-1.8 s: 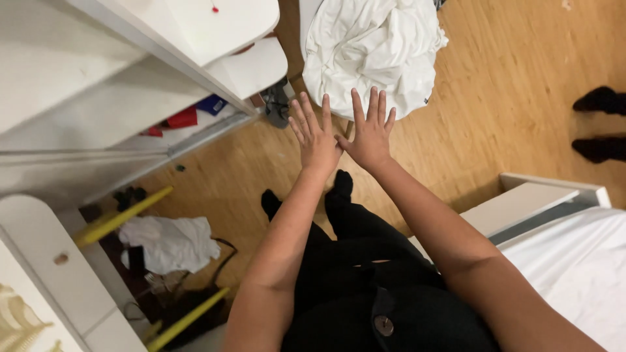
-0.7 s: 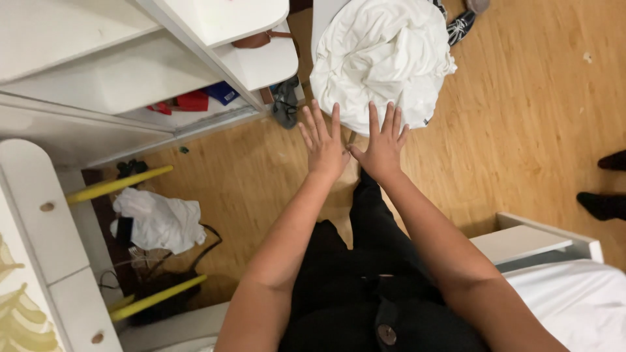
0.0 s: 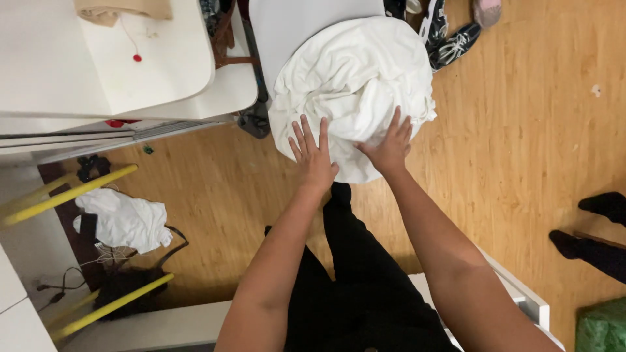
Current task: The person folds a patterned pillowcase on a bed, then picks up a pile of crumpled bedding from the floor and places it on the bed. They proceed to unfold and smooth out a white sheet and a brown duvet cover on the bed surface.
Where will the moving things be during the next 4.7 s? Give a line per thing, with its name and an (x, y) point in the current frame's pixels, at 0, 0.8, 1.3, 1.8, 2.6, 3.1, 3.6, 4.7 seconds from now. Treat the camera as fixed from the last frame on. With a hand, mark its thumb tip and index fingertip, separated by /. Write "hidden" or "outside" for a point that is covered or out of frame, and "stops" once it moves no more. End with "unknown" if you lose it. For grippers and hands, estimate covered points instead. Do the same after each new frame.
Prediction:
large white sheet: (352, 93) (349, 98) (340, 112) (325, 150) (221, 249) (213, 267) (211, 331) outside
left hand: (336, 165)/(322, 117) (332, 155)/(343, 118) (322, 128)/(297, 112) (293, 188)/(294, 177) (191, 343)/(195, 310) outside/(201, 339) outside outside
right hand: (353, 147)/(401, 108) (356, 138)/(402, 107) (357, 148)/(357, 131) (330, 226)/(331, 183) outside/(227, 311) outside/(221, 333) outside outside

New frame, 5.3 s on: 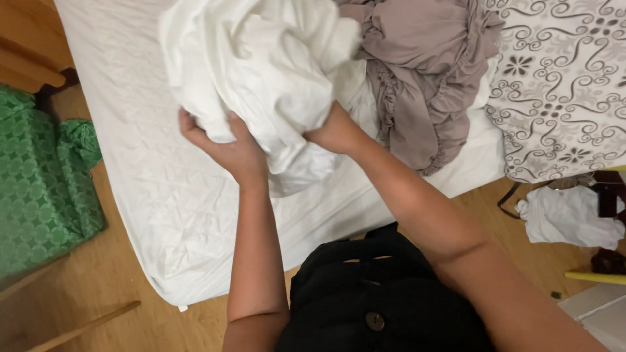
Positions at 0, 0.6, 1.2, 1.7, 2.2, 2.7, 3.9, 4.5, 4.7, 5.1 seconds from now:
large white sheet: (262, 83) (328, 76) stops
brown duvet cover: (421, 68) (421, 68) (417, 36) (396, 51) (385, 36) (243, 64) (234, 88) stops
ruffled white cloth: (360, 98) (360, 98) (360, 98) (360, 98) (311, 46) hidden (207, 159) stops
left hand: (236, 113)/(193, 103) (357, 112)/(339, 87) (395, 79)/(355, 60) (396, 92)/(378, 98) (358, 62)/(356, 53) (252, 118)/(210, 114) (497, 224)/(540, 194) (579, 286)/outside (541, 249)/(568, 225) (459, 184)/(464, 148)
right hand: (286, 133)/(296, 80) (409, 132)/(432, 120) (470, 81)/(493, 78) (425, 100)/(432, 91) (386, 85)/(388, 78) (287, 117)/(291, 93) (503, 225)/(556, 207) (582, 288)/outside (545, 251)/(580, 236) (465, 187)/(477, 161)

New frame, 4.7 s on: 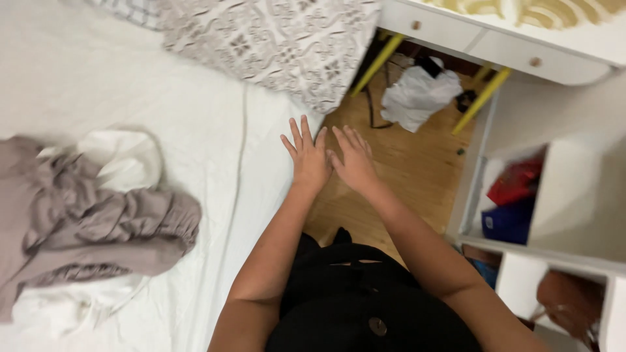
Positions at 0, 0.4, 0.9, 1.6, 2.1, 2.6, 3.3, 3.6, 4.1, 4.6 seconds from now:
large white sheet: (119, 159) (119, 159) (119, 159) (119, 159) (121, 153) (6, 142) (122, 169) (110, 164) (142, 176) (71, 149)
brown duvet cover: (78, 220) (78, 220) (78, 220) (78, 220) (56, 229) (12, 248) (8, 230) (8, 230) (8, 230) outside
left hand: (328, 154)/(322, 126) (240, 160)/(214, 135) (161, 183)/(124, 170) (120, 197)/(56, 219) (99, 234)/(92, 234) (49, 258)/(31, 270) (130, 182)/(145, 184) (117, 165)/(130, 174) (121, 198)/(128, 199) (56, 198)/(33, 199)
right hand: (331, 154)/(337, 125) (246, 158)/(235, 135) (177, 177)/(154, 160) (148, 187)/(138, 179) (136, 180)/(149, 156) (4, 98)/outside (174, 162)/(169, 161) (167, 138)/(161, 120) (128, 188)/(120, 192) (59, 101)/(49, 106)

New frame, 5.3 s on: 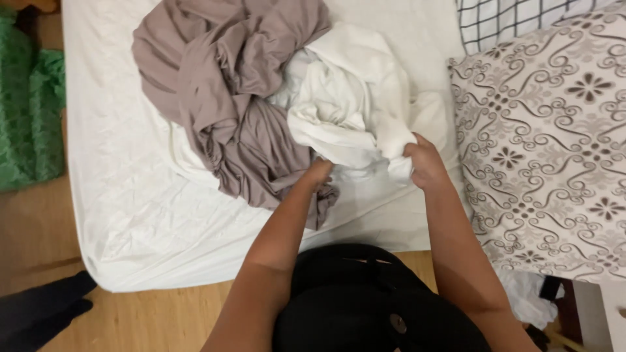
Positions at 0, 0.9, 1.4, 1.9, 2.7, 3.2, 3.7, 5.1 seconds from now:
large white sheet: (352, 98) (329, 106) (332, 106) (324, 109) (376, 125) (350, 156) (294, 117) (339, 102)
brown duvet cover: (225, 88) (225, 88) (225, 88) (225, 88) (225, 88) (225, 88) (225, 88) (231, 56)
left hand: (336, 155)/(328, 162) (244, 136)/(223, 125) (279, 147)/(232, 163) (284, 134)/(273, 125) (291, 165)/(285, 157) (249, 192)/(248, 181) (206, 140)/(208, 136) (233, 145)/(196, 133)
right hand: (406, 150)/(400, 132) (414, 180)/(422, 171) (379, 147)/(417, 120) (350, 133)/(343, 133) (358, 140)/(354, 144) (267, 202)/(261, 192) (402, 103)/(398, 104) (295, 76)/(314, 41)

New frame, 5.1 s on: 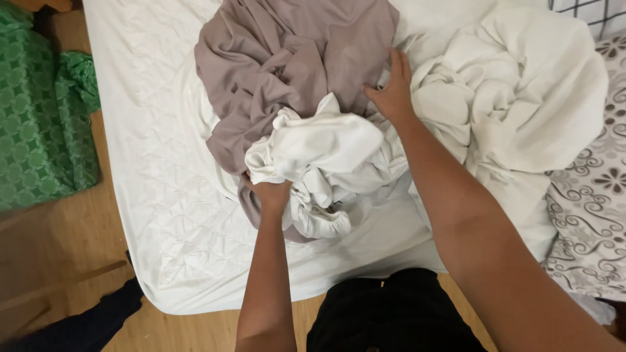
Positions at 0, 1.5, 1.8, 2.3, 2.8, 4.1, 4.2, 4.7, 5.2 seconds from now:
large white sheet: (430, 127) (385, 151) (383, 144) (376, 141) (411, 162) (387, 179) (385, 179) (429, 168) (434, 177)
brown duvet cover: (289, 68) (296, 113) stops
left hand: (294, 171)/(252, 160) (346, 195)/(317, 173) (401, 212)/(393, 179) (437, 233)/(428, 205) (490, 202)/(484, 181) (568, 262)/(556, 227) (542, 266)/(531, 224) (435, 201)/(426, 181) (583, 258)/(597, 210)
right hand: (364, 89)/(392, 47) (442, 218)/(443, 190) (442, 222)/(437, 204) (482, 221)/(485, 206) (609, 259)/(595, 228) (522, 242)/(529, 216) (528, 231)/(515, 218) outside (545, 219)/(546, 186)

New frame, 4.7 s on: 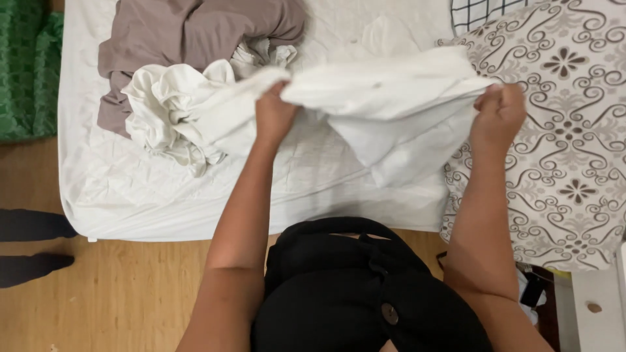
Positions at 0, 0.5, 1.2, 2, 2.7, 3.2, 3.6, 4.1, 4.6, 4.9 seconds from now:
large white sheet: (323, 103) (321, 104) (420, 91) (386, 110) stops
brown duvet cover: (196, 37) (196, 37) (196, 37) (196, 37) (196, 37) (171, 2) (115, 1) (141, 16) stops
ruffled white cloth: hidden hidden (203, 122) (203, 122) (203, 122) (203, 122) (203, 122) (275, 51) (275, 58) (257, 63)
black and white checked pillowcase: hidden hidden (251, 136) (251, 136) (251, 136) (251, 136) (251, 136) (251, 136) (266, 127) (242, 155)
left hand: (300, 100)/(292, 81) (384, 127)/(385, 80) (296, 41)/(305, 30) (311, 141)/(306, 132) (217, 59)/(227, 87) (192, 61)/(181, 59) (131, 71)/(127, 73) (201, 96)/(160, 100) (244, 107)/(246, 89) (236, 97)/(236, 88)
right hand: (494, 85)/(484, 97) (378, 116)/(378, 87) (599, 63)/(576, 33) (356, 157)/(360, 134) (287, 96)/(286, 97) (251, 37)/(259, 57) (170, 36)/(158, 44) (285, 80)/(292, 71) (277, 93)/(277, 69) (225, 134)/(226, 120)

